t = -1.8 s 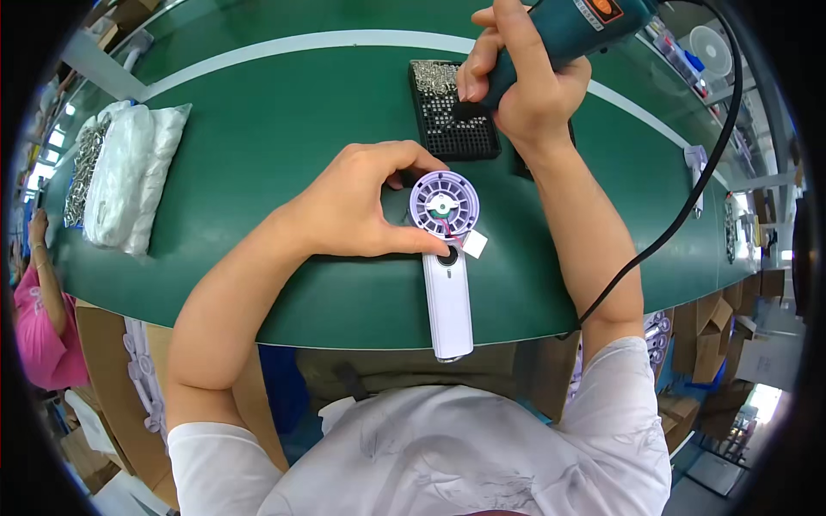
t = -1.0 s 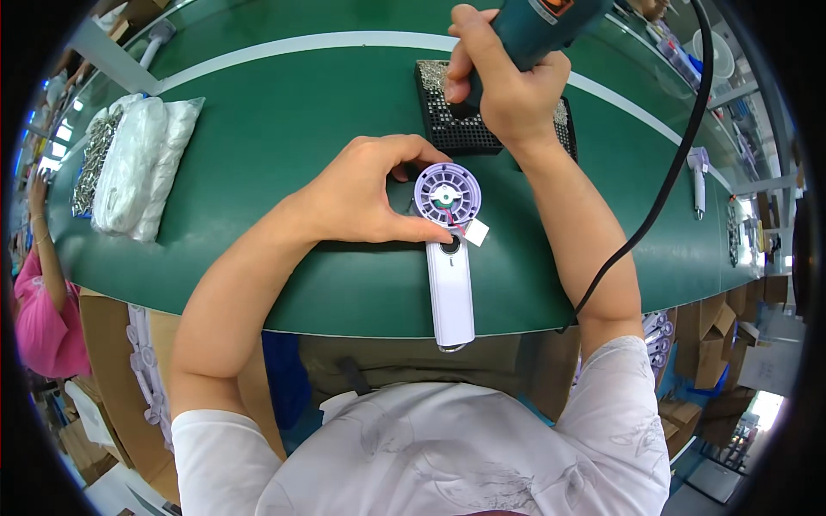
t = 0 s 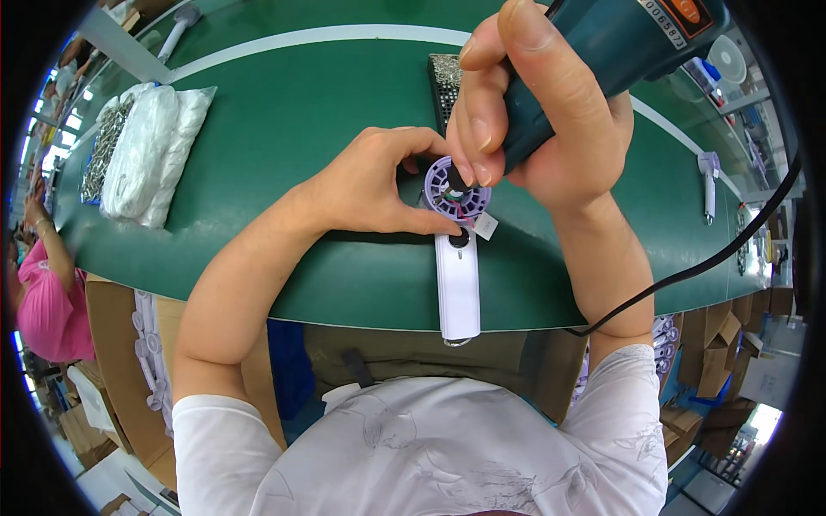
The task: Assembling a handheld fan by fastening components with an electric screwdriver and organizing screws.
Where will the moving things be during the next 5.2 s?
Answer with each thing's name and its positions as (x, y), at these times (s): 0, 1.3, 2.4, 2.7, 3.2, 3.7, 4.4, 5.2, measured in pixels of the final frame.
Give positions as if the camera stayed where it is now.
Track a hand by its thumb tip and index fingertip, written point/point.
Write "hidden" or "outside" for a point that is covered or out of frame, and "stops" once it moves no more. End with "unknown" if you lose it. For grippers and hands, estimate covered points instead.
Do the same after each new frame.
teal electric screwdriver: (581, 64) (598, 40) (667, 105) (661, 103) (657, 103) (651, 97) (683, 165) (556, 75)
lilac handheld fan: (458, 245) (456, 241) (455, 242) (454, 243) (454, 244) (460, 243) (484, 248) (481, 247)
left hand: (451, 233)/(454, 165) (446, 231)/(454, 162) (441, 232)/(453, 162) (440, 233)/(453, 161) (440, 234)/(453, 160) (445, 232)/(455, 161) (474, 236)/(476, 166) (475, 238)/(462, 168)
right hand: (492, 20)/(466, 51) (551, 6)/(532, 13) (651, 70)/(627, 67) (641, 60)/(623, 65) (635, 60)/(619, 68) (620, 58)/(607, 61) (691, 123)/(633, 81) (452, 61)/(466, 86)

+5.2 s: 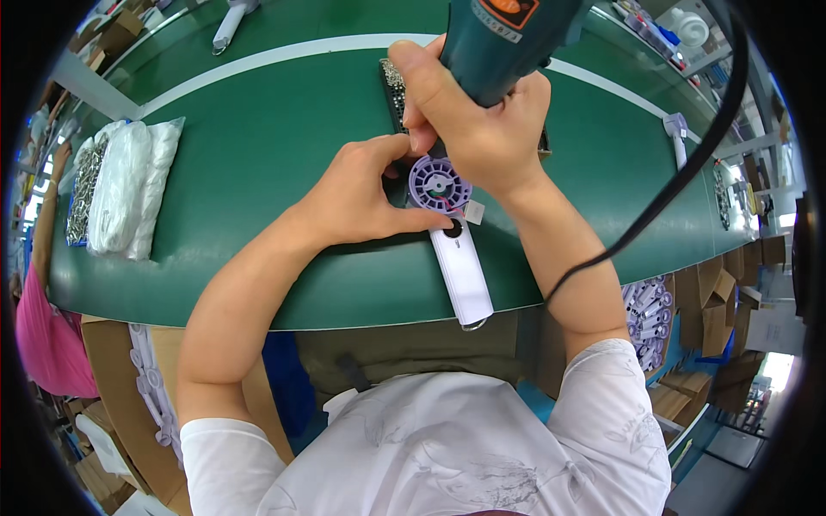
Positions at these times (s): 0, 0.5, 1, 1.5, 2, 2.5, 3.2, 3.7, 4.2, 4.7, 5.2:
teal electric screwdriver: (490, 58) (501, 46) (544, 12) (527, 23) (507, 20) (586, 27) (548, 42) (558, 50) (603, 52) (605, 61) (591, 57)
left hand: (444, 227)/(424, 163) (444, 225)/(427, 160) (442, 220)/(429, 159) (439, 222)/(431, 157) (439, 221)/(427, 159) (429, 214)/(417, 151) (431, 215)/(414, 153) (431, 216)/(418, 151) (431, 190)/(422, 145) (426, 177)/(420, 168) (423, 177)/(419, 166)
right hand: (391, 62)/(409, 83) (412, 58)/(413, 71) outside/(484, 1) outside/(470, 14) (456, 12)/(454, 24) outside/(567, 14) (503, 5)/(476, 42) (505, 43)/(467, 65) (586, 25)/(519, 37) (605, 30)/(526, 42) (581, 32)/(502, 47)

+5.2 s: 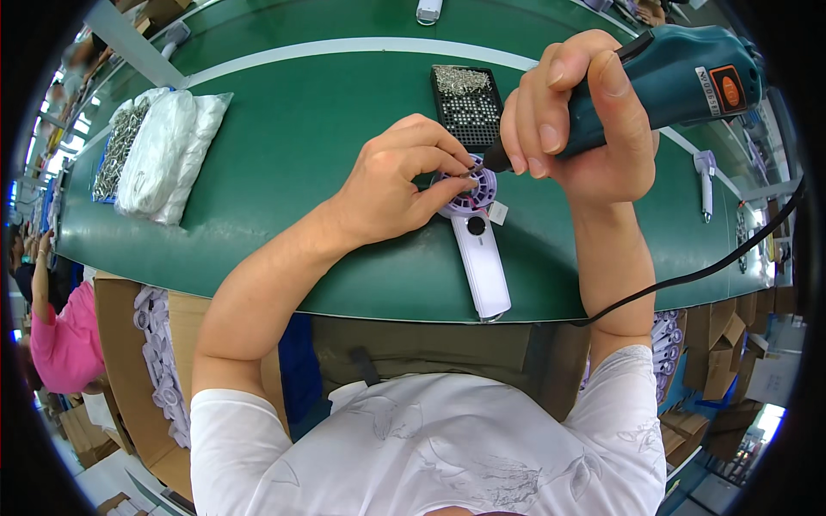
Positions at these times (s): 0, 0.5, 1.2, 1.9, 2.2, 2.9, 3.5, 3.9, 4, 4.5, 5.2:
teal electric screwdriver: (635, 93) (636, 99) (624, 88) (607, 81) (605, 80) (611, 87) (611, 90) (615, 89) (612, 86) (572, 86) (578, 80)
left hand: (464, 184)/(462, 172) (464, 182)/(462, 172) (458, 216)/(470, 150) (459, 216)/(472, 148) (459, 215)/(473, 148) (458, 217)/(479, 185) (461, 215)/(483, 189) stops
right hand: (628, 68)/(561, 75) (624, 79)/(555, 83) (600, 71)/(549, 88) (568, 72)/(550, 99) (566, 72)/(540, 97) (568, 82)/(541, 104) (563, 81)/(537, 104) (564, 81)/(537, 103) (563, 79)/(538, 101) (524, 90)/(511, 111) (514, 129)/(515, 138)

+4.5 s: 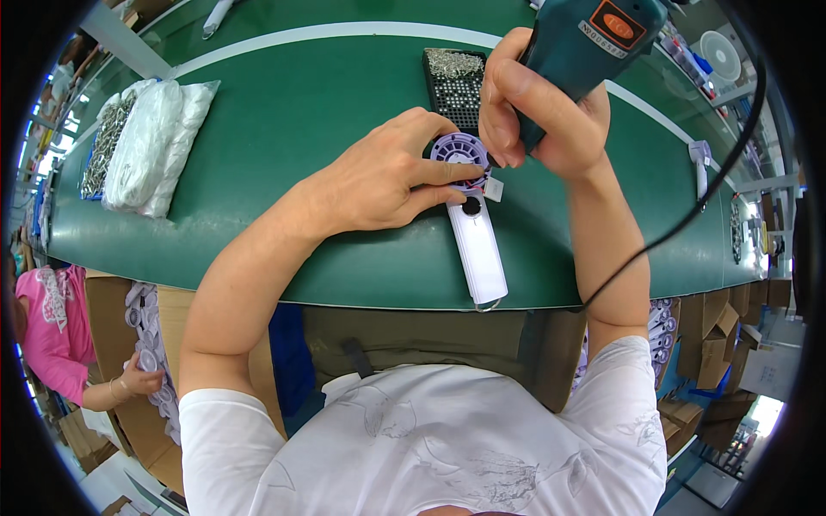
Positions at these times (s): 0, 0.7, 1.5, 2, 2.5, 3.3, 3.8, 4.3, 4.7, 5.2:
teal electric screwdriver: (570, 64) (577, 59) (570, 257) (686, 169) (600, 42) (670, 92) (489, 161) (686, 68) (586, 29) (557, 35)
lilac handheld fan: (474, 215) (469, 216) (569, 224) (692, 169) stops
lilac handheld fan: hidden (577, 19) (577, 19) (577, 19) (594, 28) (637, 47) (436, 72) (389, 66) (401, 82) (400, 83)
left hand: (454, 198)/(478, 172) (457, 199)/(478, 175) (461, 190)/(468, 111) (444, 151)/(444, 106) (414, 132)/(404, 103) (444, 113)/(439, 94) (497, 114)/(502, 124) (416, 83)/(415, 97) (426, 109)/(422, 121) (427, 114)/(420, 123)
right hand: (521, 68)/(507, 90) (511, 107)/(511, 118) (568, 276)/(588, 249) (676, 179)/(691, 184) (593, 52)/(612, 59) (643, 81)/(644, 88) (494, 175)/(531, 108) (637, 5)/(617, 10) outside/(517, 2) outside/(505, 10)

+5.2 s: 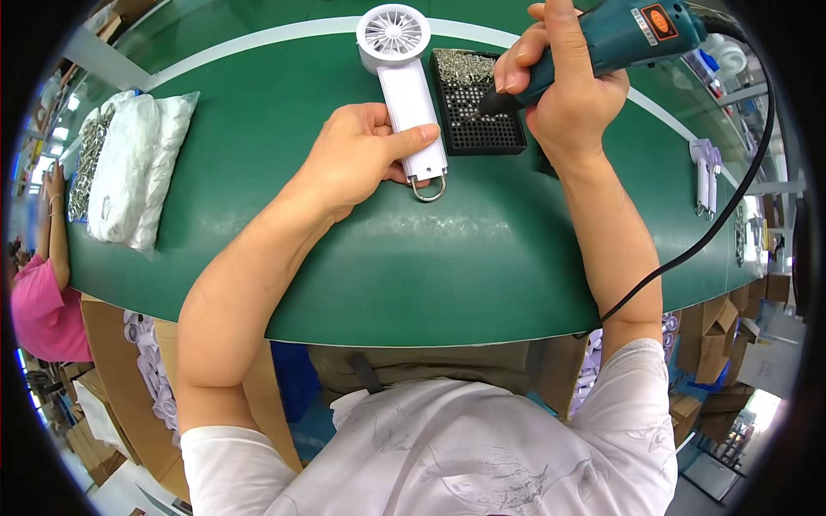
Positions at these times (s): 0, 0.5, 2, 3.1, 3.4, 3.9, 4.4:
teal electric screwdriver: (596, 49) (592, 47) (602, 103) (688, 153) (575, 139) (509, 151) (526, 159)
lilac handheld fan: (407, 95) (410, 97) (392, 91) (359, 91) (354, 170) (439, 239) (446, 288)
left hand: (436, 128)/(428, 136) (439, 129)/(429, 136) (447, 122)/(439, 131) (402, 124)/(368, 117) (336, 216)/(310, 202) (428, 283)/(403, 243) (446, 216)/(478, 146)
right hand: outside/(534, 11) outside/(520, 21) (520, 62)/(509, 69) (653, 91)/(624, 77) (532, 131)/(514, 127) (473, 169)/(467, 158) (484, 163)/(482, 156)

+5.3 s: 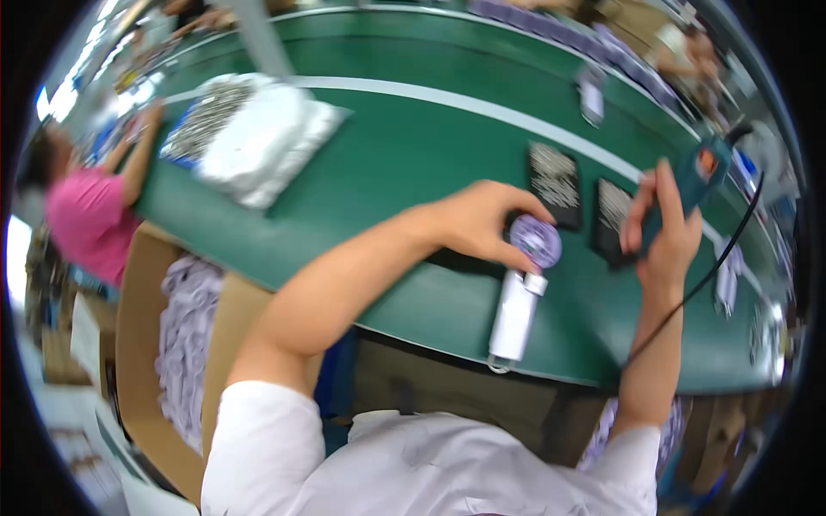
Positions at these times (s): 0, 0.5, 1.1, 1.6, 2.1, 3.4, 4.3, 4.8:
teal electric screwdriver: (678, 200) (661, 160) (631, 151) (624, 148) (633, 151) (672, 181) (626, 183) (582, 178)
left hand: (529, 274)/(549, 225) (519, 275)/(530, 225) (522, 283)/(534, 231) (523, 282)/(537, 231) (524, 282)/(536, 232) (522, 279)/(535, 228) (519, 279)/(526, 235) (515, 269)/(532, 175)
right hand: (663, 172)/(643, 183) (640, 127)/(625, 126) (604, 118)/(591, 129) (595, 117)/(582, 132) (603, 119)/(589, 134) (699, 175)/(674, 176) (574, 170)/(562, 178) (527, 205)/(527, 191)

